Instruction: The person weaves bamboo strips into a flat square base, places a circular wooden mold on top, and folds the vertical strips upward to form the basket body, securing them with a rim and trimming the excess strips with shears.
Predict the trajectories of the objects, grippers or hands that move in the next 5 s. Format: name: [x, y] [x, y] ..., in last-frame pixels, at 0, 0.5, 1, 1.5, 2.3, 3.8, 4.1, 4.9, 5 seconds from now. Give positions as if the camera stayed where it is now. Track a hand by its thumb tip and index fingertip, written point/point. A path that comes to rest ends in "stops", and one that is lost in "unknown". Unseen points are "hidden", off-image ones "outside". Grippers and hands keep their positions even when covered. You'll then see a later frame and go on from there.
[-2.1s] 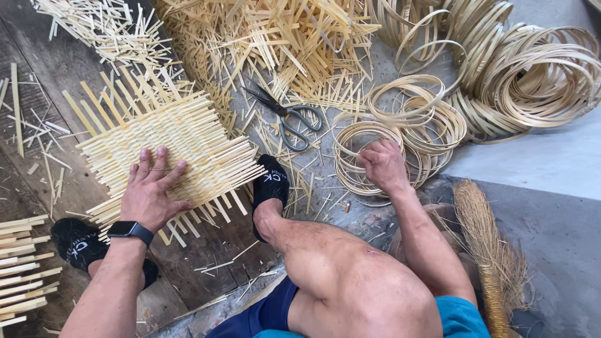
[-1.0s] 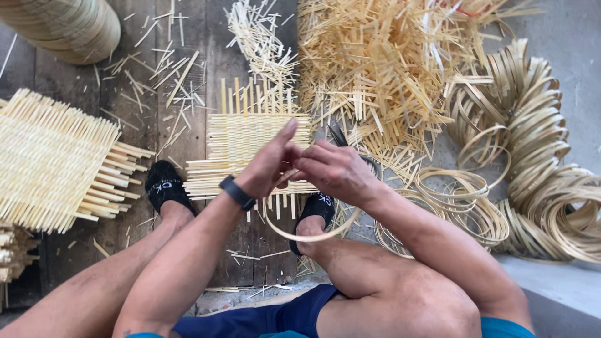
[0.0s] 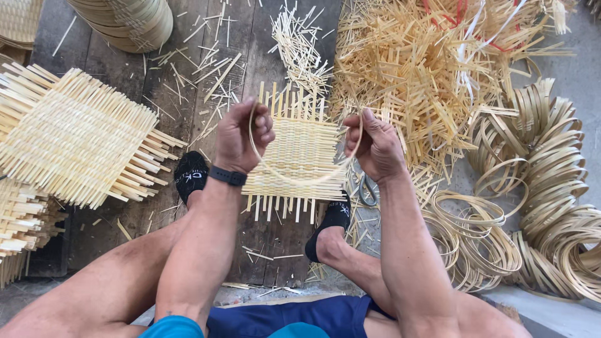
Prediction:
woven bamboo mat: [293, 155] [293, 155] [293, 155] [293, 155] [293, 155] [288, 134] [290, 130] [284, 140] [285, 142]
bamboo rim ring: [305, 141] [306, 162] [290, 140] [277, 160] [281, 157] stops
left hand: [252, 97]/[260, 111] [278, 115]/[269, 129] [250, 109]/[253, 121] [246, 157]/[242, 150] [249, 152]/[243, 150] [287, 127]/[286, 122] [288, 124]/[286, 121] [287, 127]/[281, 132] [287, 127]/[280, 133]
right hand: [368, 111]/[347, 124] [350, 125]/[358, 153] [332, 141]/[328, 139] [309, 157]/[313, 153] [314, 157]/[316, 152] [269, 181]/[265, 152] [271, 181]/[268, 154] [291, 125]/[291, 123] [293, 128]/[292, 127]

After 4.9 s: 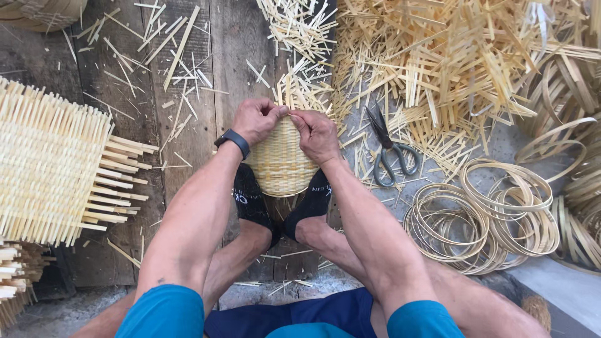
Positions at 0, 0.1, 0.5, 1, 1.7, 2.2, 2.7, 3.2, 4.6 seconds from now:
woven bamboo mat: [282, 155] [283, 155] [280, 158] [279, 157] [282, 158] [283, 164] [282, 158] [321, 159] [306, 152]
bamboo rim ring: [284, 153] [285, 153] [282, 156] [283, 156] [286, 156] [285, 162] [284, 154] [316, 154] [290, 155]
metal shears: [389, 147] [389, 147] [389, 147] [389, 147] [389, 147] [389, 147] [389, 147] [389, 147] [371, 164]
left hand: [286, 109]/[279, 113] [286, 107]/[278, 113] [285, 109]/[279, 112] [290, 109]/[281, 115] [292, 109]/[283, 112] [238, 106]/[233, 102] [246, 129]/[246, 137] [322, 141]/[313, 113] [301, 178]/[310, 139]
right hand: [292, 116]/[291, 111] [294, 116]/[293, 112] [302, 116]/[306, 116] [308, 115]/[317, 125] [312, 108]/[311, 124] [265, 115]/[275, 118] [255, 124]/[270, 119] [553, 140]/[552, 141] [364, 194]/[366, 182]

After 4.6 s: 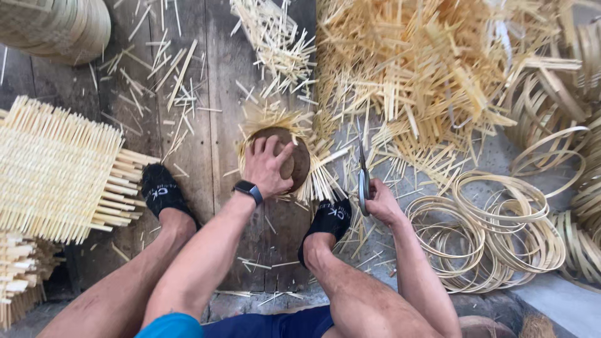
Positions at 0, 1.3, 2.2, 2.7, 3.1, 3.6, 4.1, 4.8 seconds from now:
woven bamboo mat: [291, 158] [291, 152] [291, 167] [281, 168] [274, 162] stops
metal shears: [363, 174] [345, 184] [347, 161] [340, 155] [339, 158] [337, 158] [340, 158] [327, 147]
left hand: [289, 184]/[294, 146] [302, 167]/[278, 129] [297, 179]/[297, 144] [286, 186]/[300, 155] [302, 177]/[277, 141] [300, 183]/[287, 139] [290, 186]/[295, 146] [301, 178]/[283, 141]
right hand: [359, 204]/[362, 193] [340, 203]/[358, 191] [354, 169]/[365, 160] [344, 167]/[361, 156] [352, 166]/[359, 159] [355, 167]/[362, 162] [352, 161]/[361, 153] [349, 158]/[350, 149]

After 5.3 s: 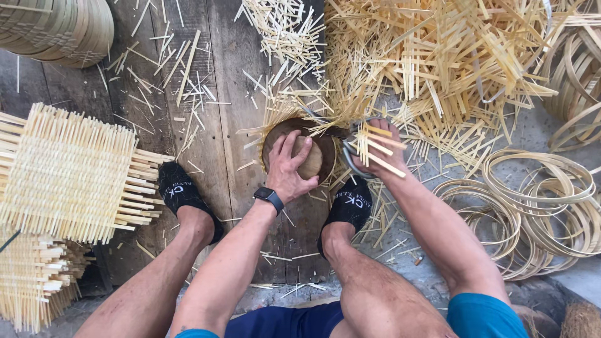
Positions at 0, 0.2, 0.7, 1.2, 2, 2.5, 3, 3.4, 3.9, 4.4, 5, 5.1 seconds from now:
metal shears: [345, 137] [354, 141] [353, 141] [357, 147] [353, 140] [351, 139] [352, 139] [346, 140] [396, 128] stops
left hand: [315, 179]/[313, 138] [310, 182]/[315, 143] [316, 179]/[310, 137] [321, 171]/[306, 132] [307, 186]/[322, 146] [310, 179]/[315, 135] [309, 184]/[322, 147] [306, 186]/[324, 158] [302, 126]/[291, 118] [316, 125]/[308, 122] [275, 152]/[269, 148] [275, 151]/[268, 148]
right hand: [356, 149]/[373, 139] [366, 160]/[372, 147] [361, 148]/[371, 142] [366, 154]/[379, 149] [367, 147]/[376, 135] [367, 149]/[374, 134] [375, 151]/[381, 142] [361, 150]/[371, 150] [380, 155]/[398, 138] [333, 151]/[335, 150] [333, 165]/[335, 170] [333, 164]/[335, 169]

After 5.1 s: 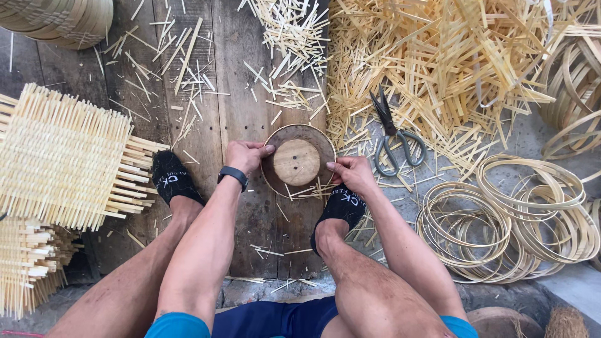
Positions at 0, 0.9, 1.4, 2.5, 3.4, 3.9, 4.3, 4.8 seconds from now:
bamboo rim ring: [298, 161] [295, 150] [306, 140] [256, 156] hidden hidden hidden hidden
round wooden mold: [297, 161] [294, 148] [311, 146] [339, 167] [289, 133] [289, 133] [289, 133] hidden
woven bamboo mat: [64, 157] [64, 157] [64, 157] [64, 157] [37, 160] [1, 163] [179, 142] [277, 135]
left hand: [271, 149]/[264, 146] [278, 170]/[281, 173] [298, 154]/[292, 131] [226, 153]/[229, 157] [146, 160]/[149, 135] [82, 141]/[78, 145] [261, 184]/[263, 174] [240, 143]/[220, 131]
right hand: [328, 165]/[330, 170] [317, 169]/[317, 179] [300, 164]/[329, 141] [351, 183]/[352, 148] [324, 161]/[319, 159] [328, 162]/[324, 160] [344, 143]/[323, 145] [319, 148]/[321, 135]

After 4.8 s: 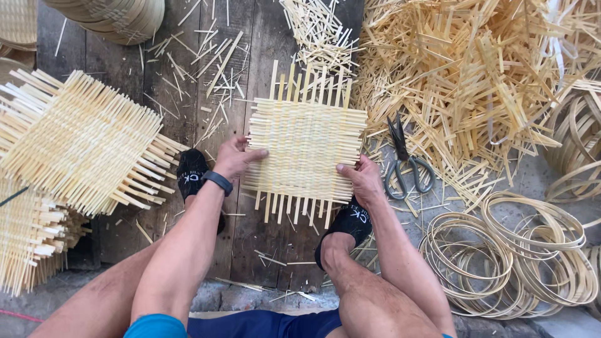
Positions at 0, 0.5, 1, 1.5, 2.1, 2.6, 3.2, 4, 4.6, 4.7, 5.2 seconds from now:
woven bamboo mat: [303, 148] [312, 142] [317, 147] stops
bamboo rim ring: hidden hidden hidden [551, 232] outside [406, 132] [347, 234] [346, 173] [338, 155] [334, 143] [313, 139]
left hand: [264, 153]/[247, 139] [294, 174]/[299, 132] [293, 185]/[312, 152] [296, 182]/[314, 149] [302, 182]/[317, 144] [328, 122]/[351, 117] [336, 127]/[328, 182] [289, 119]/[306, 133] [273, 103]/[277, 128] [266, 100]/[271, 125] [256, 106]/[262, 127]
right hand: [337, 168]/[341, 156] [340, 164]/[343, 152] [395, 167]/[402, 163] [534, 255]/[535, 250] [536, 266]/[539, 265] [442, 212]/[433, 184] [341, 184]/[336, 170] [426, 147]/[395, 157] [435, 123]/[391, 141] [428, 130]/[386, 139] [390, 146]/[363, 154]

